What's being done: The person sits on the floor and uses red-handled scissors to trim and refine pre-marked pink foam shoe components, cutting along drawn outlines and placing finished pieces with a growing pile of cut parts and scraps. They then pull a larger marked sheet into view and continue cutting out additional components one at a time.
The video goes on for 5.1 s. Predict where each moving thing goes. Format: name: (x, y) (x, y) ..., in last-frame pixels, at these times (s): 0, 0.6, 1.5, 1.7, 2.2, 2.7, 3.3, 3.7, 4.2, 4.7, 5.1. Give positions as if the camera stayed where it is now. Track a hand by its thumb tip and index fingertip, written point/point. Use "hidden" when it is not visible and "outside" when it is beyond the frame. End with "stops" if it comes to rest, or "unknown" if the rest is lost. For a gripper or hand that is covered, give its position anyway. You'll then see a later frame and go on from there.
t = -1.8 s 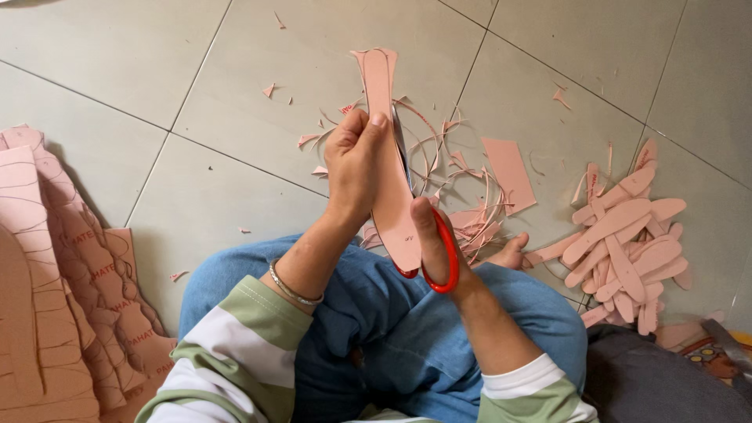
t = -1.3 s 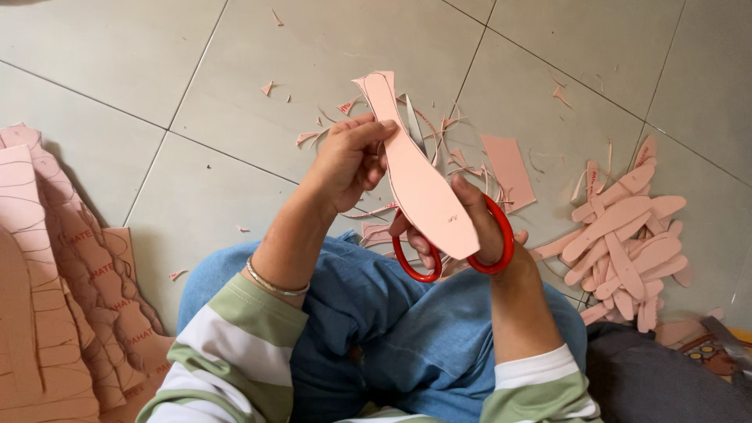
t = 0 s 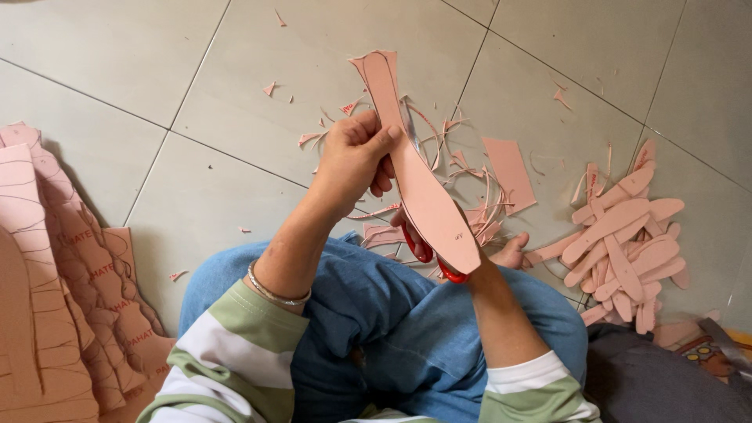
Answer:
red-handled scissors: (430, 206) (436, 168) (430, 166) (433, 167) (437, 172) (440, 173) (446, 181) (448, 179) (444, 178) (423, 195) (428, 191)
pink foam piece with curved outline: (415, 174) (425, 176) (420, 178) (424, 182) (433, 197) (439, 205) (441, 211) (440, 211) (434, 216) (406, 236) (385, 248)
left hand: (395, 127)/(400, 144) (410, 133)/(408, 154) (405, 132)/(408, 152) (409, 136)/(413, 154) (416, 149)/(420, 166) (426, 157)/(428, 173) (430, 163)/(434, 181) (431, 161)/(433, 182) (424, 162)/(426, 175) (403, 121)/(396, 132) (398, 121)/(388, 132)
right hand: (488, 206)/(409, 185) (541, 218)/(461, 182) (521, 210)/(453, 184) (480, 200)/(419, 179) (489, 207)/(434, 190) (467, 204)/(424, 195) (480, 200)/(443, 197) (453, 190)/(424, 194) (434, 193)/(422, 206) (412, 197)/(413, 215) (419, 201)/(418, 220)

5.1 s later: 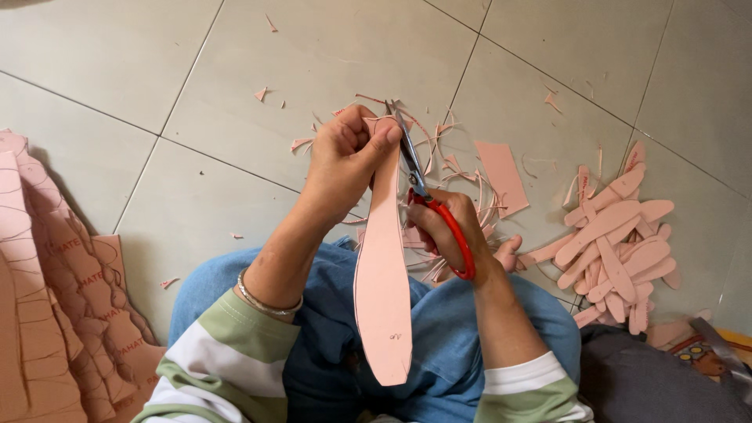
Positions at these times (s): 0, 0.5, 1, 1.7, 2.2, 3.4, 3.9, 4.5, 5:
red-handled scissors: (423, 195) (425, 195) (435, 199) (443, 204) (439, 207) (491, 153) (419, 179) stops
pink foam piece with curved outline: (382, 253) (372, 256) (357, 259) (322, 264) (303, 266) (369, 86) (290, 58) (292, 69) (284, 76)
left hand: (393, 126)/(383, 137) (395, 129)/(385, 136) (394, 135)/(385, 143) (396, 155)/(372, 160) (395, 167)/(374, 171) (423, 159)/(430, 146) (390, 120)/(376, 91) (397, 127)/(381, 102) (398, 128)/(378, 105)
right hand: (414, 205)/(414, 224) (415, 206)/(414, 223) (424, 213)/(428, 228) (439, 223)/(445, 238) (434, 227)/(438, 241) (448, 163)/(447, 168) (416, 200)/(400, 189) (428, 204)/(392, 193) (440, 202)/(396, 204)

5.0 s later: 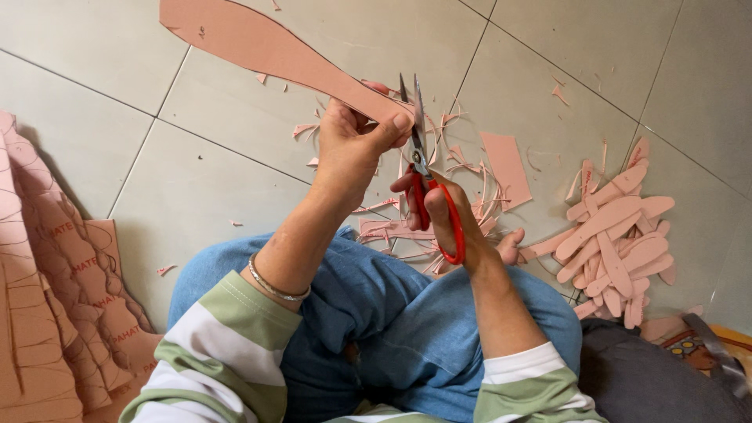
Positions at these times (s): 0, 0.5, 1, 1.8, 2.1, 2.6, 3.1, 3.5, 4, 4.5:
red-handled scissors: (424, 174) (427, 176) (434, 183) (420, 185) (419, 187) (418, 186) (418, 187) (422, 184) (419, 189) (448, 162)
pink foam piece with curved outline: (286, 59) (298, 46) (331, 33) (358, 41) (359, 43) (367, 48) (375, 54) (374, 55) (362, 62) (387, 85)
left hand: (402, 116)/(381, 92) (402, 117)/(387, 103) (391, 112)/(365, 63) (394, 133)/(369, 62) (395, 136)/(371, 64) (401, 143)/(380, 68) (402, 149)/(384, 68) (403, 122)/(385, 80) (390, 112)/(374, 84) (410, 138)/(401, 112)
right hand: (443, 193)/(397, 194) (453, 195)/(417, 207) (457, 199)/(430, 215) (446, 204)/(406, 215) (442, 199)/(411, 224) (439, 196)/(408, 223) (438, 194)/(402, 221) (436, 196)/(403, 211) (431, 199)/(407, 220) (428, 177)/(412, 187)

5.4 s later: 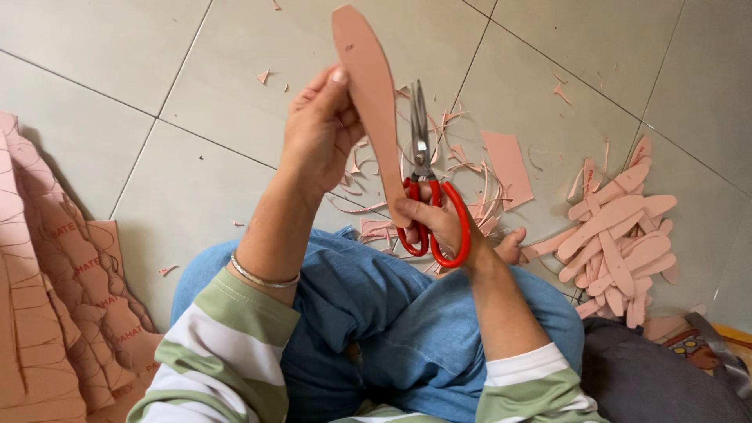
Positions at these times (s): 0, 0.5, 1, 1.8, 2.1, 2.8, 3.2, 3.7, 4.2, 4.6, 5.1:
red-handled scissors: (424, 174) (506, 135) (528, 133) (464, 148) (432, 166) (434, 168) (438, 173) (439, 178) (434, 181) (473, 145) (672, 232)
pink foam piece with curved outline: (378, 115) (379, 126) (399, 153) (324, 67) (316, 63) (325, 62) (330, 64) (336, 66) (342, 72) (402, 81) (547, 183)
left hand: (341, 68)/(366, 59) (376, 114)/(389, 103) (400, 141)/(418, 115) (402, 122)/(408, 118) (401, 110)/(399, 105) (412, 112)/(411, 112) (408, 118)/(406, 115) (407, 125)/(403, 117) (406, 130)/(402, 125) (433, 147)/(434, 159) (407, 127)/(407, 118)
right hand: (401, 202)/(405, 213) (471, 143)/(460, 144) (484, 146)/(485, 142) (445, 164)/(428, 175) (439, 185)/(405, 183) (450, 184)/(409, 193) (456, 185)/(421, 203) (450, 183)/(432, 213) (444, 185)/(431, 221) (438, 173)/(435, 172) (726, 216)/(697, 201)

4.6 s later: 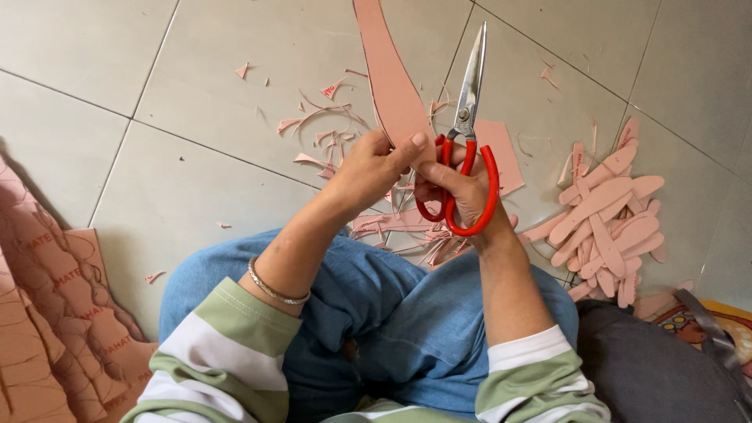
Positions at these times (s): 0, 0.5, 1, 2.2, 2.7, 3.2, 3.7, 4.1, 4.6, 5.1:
red-handled scissors: (462, 134) (659, 212) (615, 176) (610, 178) (606, 177) (586, 141) (556, 124) (615, 143) (564, 119) (420, 156)
pink foam piece with curved outline: (387, 71) (531, 166) (668, 258) stops
pink foam strip with drawn outline: (410, 220) (410, 220) (423, 214) (384, 158) (394, 148) (444, 103) (483, 95) (568, 104) (514, 53) (354, 8)
tangle of pink foam scraps: (411, 200) (411, 200) (438, 186) (396, 152) (394, 145) (381, 156) stops
left hand: (421, 138)/(423, 150) (394, 118)/(393, 109) (419, 212)/(454, 185) (431, 236)/(435, 225) (372, 158)/(383, 124) (408, 149)/(420, 139) (400, 119)/(435, 88) (390, 150)/(415, 130) (438, 134)/(445, 145) (393, 68)/(382, 19)
right hand: (428, 163)/(425, 163) (710, 194)/(683, 181) (635, 146)/(617, 130) (618, 151)/(615, 139) (613, 152)/(606, 134) (561, 124)/(554, 114) (509, 126)/(501, 104) (567, 121)/(566, 115) (517, 116)/(511, 110) (422, 176)/(391, 168)

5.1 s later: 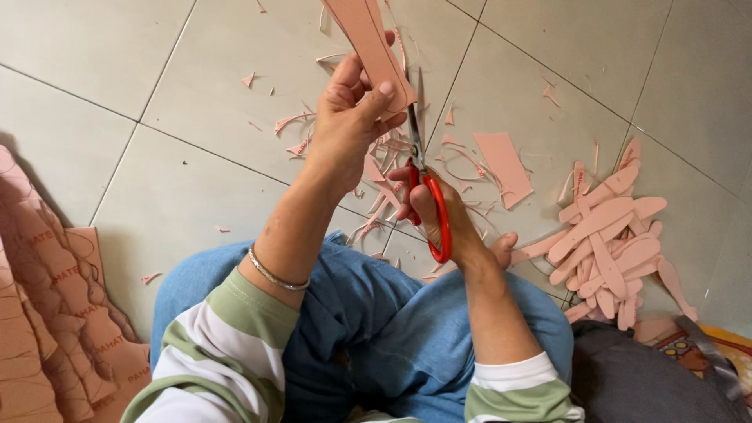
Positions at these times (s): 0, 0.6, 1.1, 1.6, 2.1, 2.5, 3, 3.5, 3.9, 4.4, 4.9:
red-handled scissors: (421, 168) (428, 163) (430, 162) (434, 165) (436, 166) (438, 169) (433, 171) (440, 176) (442, 178) (444, 184) (448, 190)
pink foam strip with drawn outline: (358, 24) (368, 34) (374, 33) (381, 33) (387, 33) (402, 36) (388, 38) (406, 46) (413, 48) (393, 65) (406, 75)
left hand: (395, 82)/(387, 34) (410, 94)/(401, 56) (411, 94)/(398, 54) (412, 94)/(401, 51) (395, 78)/(383, 81) (408, 93)/(394, 93) (397, 77)/(391, 96) (415, 97)/(408, 114) (424, 104)/(419, 120) (403, 79)/(411, 106) (418, 93)/(424, 119)
right hand: (421, 189)/(392, 179) (435, 185)/(400, 177) (446, 186)/(409, 189) (451, 184)/(421, 199) (451, 185)/(421, 198) (442, 173)/(423, 205) (419, 177)/(416, 204) (424, 181)/(421, 206) (425, 180)/(420, 205) (422, 190)/(422, 211) (423, 187)/(418, 197)

